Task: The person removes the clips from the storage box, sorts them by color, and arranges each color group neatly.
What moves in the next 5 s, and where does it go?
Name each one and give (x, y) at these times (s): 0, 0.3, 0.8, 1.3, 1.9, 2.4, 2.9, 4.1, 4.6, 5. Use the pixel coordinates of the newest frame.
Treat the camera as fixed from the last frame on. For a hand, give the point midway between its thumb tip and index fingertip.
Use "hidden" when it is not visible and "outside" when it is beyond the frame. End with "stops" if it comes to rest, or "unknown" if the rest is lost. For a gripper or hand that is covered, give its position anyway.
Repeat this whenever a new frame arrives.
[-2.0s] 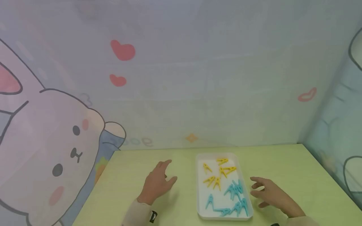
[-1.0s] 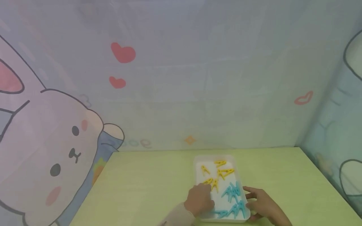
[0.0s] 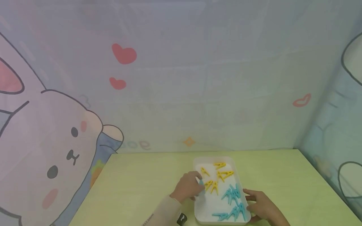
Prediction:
blue clothespin: (201, 183) (189, 172) (183, 169) hidden hidden hidden (184, 174) stops
blue clothespin: (222, 216) (222, 216) (222, 216) (222, 216) (222, 216) (222, 216) (222, 216) (226, 213) (225, 203) (217, 190)
left hand: (200, 179) (187, 168) (182, 166) (184, 169) (184, 167) (206, 170) (220, 204) (222, 208) (221, 198) (213, 184)

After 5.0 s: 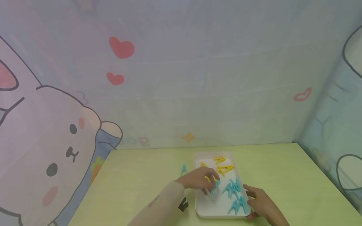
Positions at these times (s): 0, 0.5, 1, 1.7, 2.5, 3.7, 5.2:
blue clothespin: (217, 185) (196, 168) (180, 166) (179, 169) (179, 171) (174, 170) (174, 170)
left hand: (212, 179) (195, 161) (179, 159) (173, 164) (177, 161) (221, 177) (225, 185)

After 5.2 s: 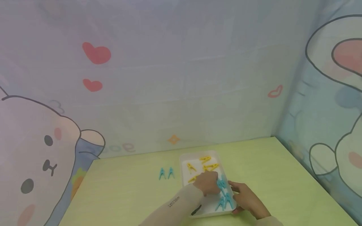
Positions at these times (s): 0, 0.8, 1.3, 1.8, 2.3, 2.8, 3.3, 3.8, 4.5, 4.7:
blue clothespin: hidden hidden (206, 173) (190, 169) (170, 168) (157, 169) (154, 167) (154, 169) (154, 173) (154, 174)
left hand: (213, 183) (211, 181) (204, 170) (188, 164) (169, 161) (157, 162) (155, 165) (155, 167) (169, 161) (187, 169)

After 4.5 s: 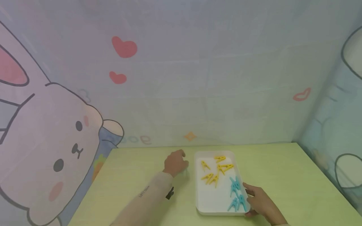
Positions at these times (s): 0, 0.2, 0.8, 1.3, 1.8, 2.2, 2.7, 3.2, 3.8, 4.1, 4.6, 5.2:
blue clothespin: (234, 204) (234, 204) (234, 204) (237, 201) (233, 197) (220, 184) (202, 174) (187, 165) (164, 163) (160, 161) (160, 164) (160, 166)
left hand: (184, 157) (201, 167) (230, 194) (229, 196) (226, 189) (213, 178) unknown

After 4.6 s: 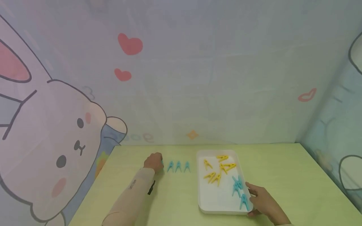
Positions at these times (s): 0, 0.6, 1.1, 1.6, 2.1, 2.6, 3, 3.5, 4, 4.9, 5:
blue clothespin: (235, 188) (235, 188) (235, 188) (235, 188) hidden hidden hidden (232, 185) (220, 173) (178, 159) (173, 158)
left hand: (162, 160) (179, 156) (212, 169) (229, 180) (231, 183) (232, 182) (231, 183) (227, 176) (217, 167) (177, 154) (173, 153)

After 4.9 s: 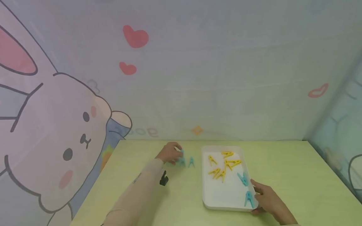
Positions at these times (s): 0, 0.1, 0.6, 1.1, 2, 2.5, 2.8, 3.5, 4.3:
blue clothespin: (182, 154) (177, 153) (161, 155) (160, 157) (158, 160) stops
left hand: (181, 149) (177, 149) (161, 150) (158, 153) (181, 144) (215, 157) (229, 168) (245, 189) (248, 194)

